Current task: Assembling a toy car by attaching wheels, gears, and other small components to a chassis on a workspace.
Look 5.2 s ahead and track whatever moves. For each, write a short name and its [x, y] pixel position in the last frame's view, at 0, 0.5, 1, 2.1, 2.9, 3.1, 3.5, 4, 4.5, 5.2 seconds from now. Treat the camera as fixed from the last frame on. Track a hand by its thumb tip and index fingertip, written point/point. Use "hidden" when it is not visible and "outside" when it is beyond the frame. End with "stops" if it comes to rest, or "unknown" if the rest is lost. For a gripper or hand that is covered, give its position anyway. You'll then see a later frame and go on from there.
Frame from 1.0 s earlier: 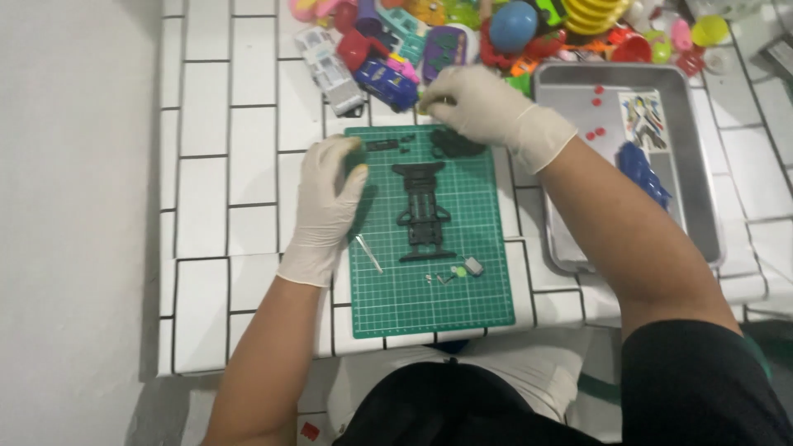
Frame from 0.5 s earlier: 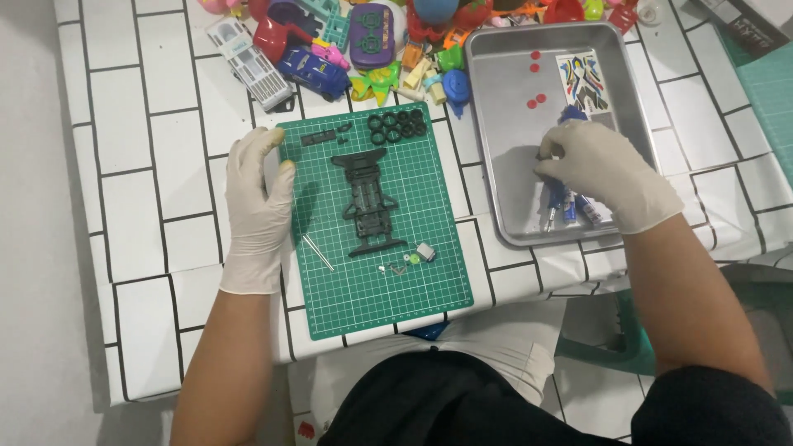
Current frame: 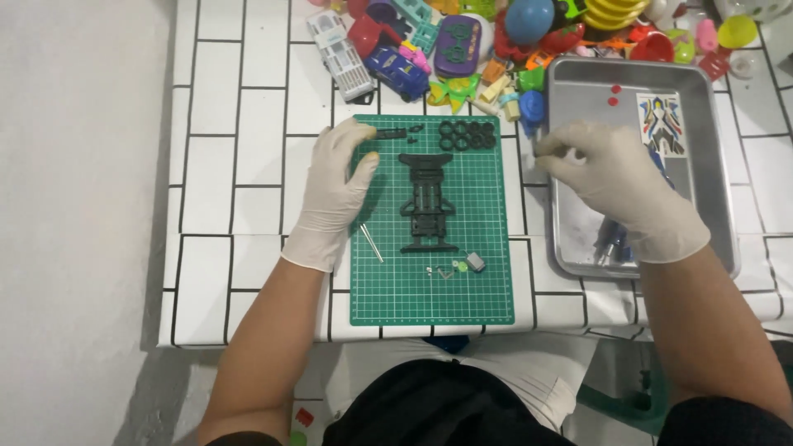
small black plastic chassis clip: [540, 151] [407, 144] [403, 146] [403, 146] [403, 146] [403, 146] [403, 146] [403, 146] hidden hidden
bunch of small red rollers: [615, 95] [615, 95] [615, 95] [615, 95] [622, 86] [623, 84] [559, 111] [468, 148] [365, 191] [352, 184]
left hand: [374, 157]/[376, 135] [382, 154]/[383, 138] [378, 156]/[374, 132] [368, 149]/[369, 136] [369, 149]/[372, 139] [368, 149]/[372, 138] [371, 148]/[374, 140] [365, 149]/[366, 139] [363, 176]/[355, 172] [371, 181]/[367, 176]
right hand: [546, 159]/[538, 154] [427, 142]/[421, 144] [567, 93]/[563, 82] [618, 132]/[613, 122] [619, 109]/[613, 103] [616, 101]/[623, 86] [609, 94]/[614, 93] [609, 86]/[626, 83] [379, 189]/[376, 188] [377, 178]/[368, 176]

